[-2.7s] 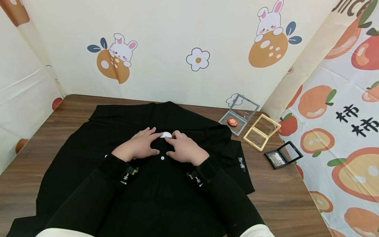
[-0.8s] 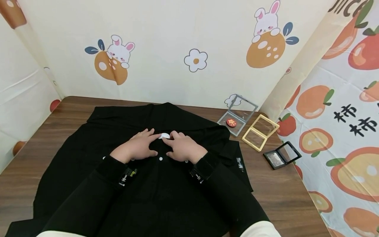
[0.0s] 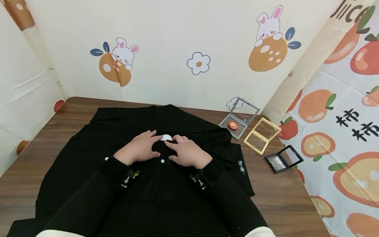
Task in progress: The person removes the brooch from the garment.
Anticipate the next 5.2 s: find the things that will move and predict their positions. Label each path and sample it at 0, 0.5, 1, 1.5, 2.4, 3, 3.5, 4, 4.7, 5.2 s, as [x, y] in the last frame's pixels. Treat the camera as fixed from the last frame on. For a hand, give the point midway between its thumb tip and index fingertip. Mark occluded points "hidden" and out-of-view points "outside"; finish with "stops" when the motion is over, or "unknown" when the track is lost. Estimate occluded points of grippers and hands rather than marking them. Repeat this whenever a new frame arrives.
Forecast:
round orange brooch with white back: [166, 138] [167, 138] [166, 137] [167, 137] [164, 136] [161, 137] [159, 137] [165, 132] [173, 131] [176, 134]
left hand: [160, 145] [162, 134] [162, 134] [164, 136] [161, 135] [158, 135] [157, 134] [161, 130] [167, 133] [168, 137]
right hand: [166, 150] [166, 150] [166, 151] [166, 150] [166, 150] [166, 150] [166, 151] [167, 151] [175, 135] [178, 133]

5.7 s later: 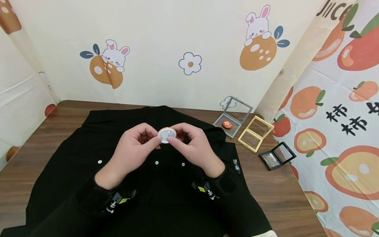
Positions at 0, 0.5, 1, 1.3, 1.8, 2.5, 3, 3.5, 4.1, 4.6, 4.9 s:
round orange brooch with white back: [167, 135] [168, 136] [169, 137] [168, 137] [168, 137] [170, 141] [171, 142] [172, 144] [174, 147] [172, 145] [169, 146]
left hand: [159, 138] [160, 139] [161, 140] [161, 140] [160, 138] [162, 141] [163, 143] [165, 145] [165, 145] [161, 138] [163, 144]
right hand: [167, 136] [169, 137] [169, 136] [169, 136] [168, 137] [170, 137] [170, 139] [171, 143] [171, 146] [169, 144] [167, 145]

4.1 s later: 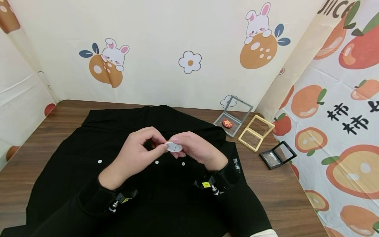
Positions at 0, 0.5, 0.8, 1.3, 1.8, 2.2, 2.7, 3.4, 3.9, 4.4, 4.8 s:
round orange brooch with white back: [174, 147] [172, 145] [169, 145] [201, 144] [223, 143] [243, 135] [249, 136] hidden hidden hidden hidden
left hand: [165, 145] [161, 138] [163, 143] [158, 146] [155, 150] stops
right hand: [171, 146] [169, 144] [167, 145] [188, 153] [223, 146] [247, 140] [253, 140] [252, 140] [252, 137] [252, 137] [249, 136]

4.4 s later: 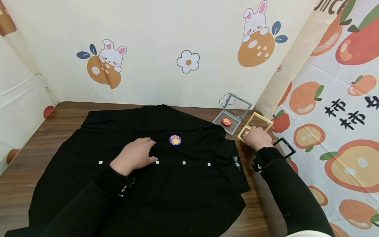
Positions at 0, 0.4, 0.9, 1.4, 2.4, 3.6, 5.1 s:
round purple brooch with white back: [175, 140] [175, 140] [175, 140] [175, 140] [174, 140] [175, 131] [175, 133]
left hand: [154, 152] [154, 152] [154, 152] [166, 145] unknown
right hand: [251, 134] [248, 134] [219, 131] [191, 144] [175, 141] [180, 132] [178, 135]

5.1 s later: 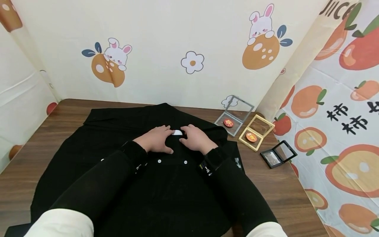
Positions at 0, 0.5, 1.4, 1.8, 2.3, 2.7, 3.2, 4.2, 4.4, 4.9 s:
right hand: [180, 135] [178, 142] stops

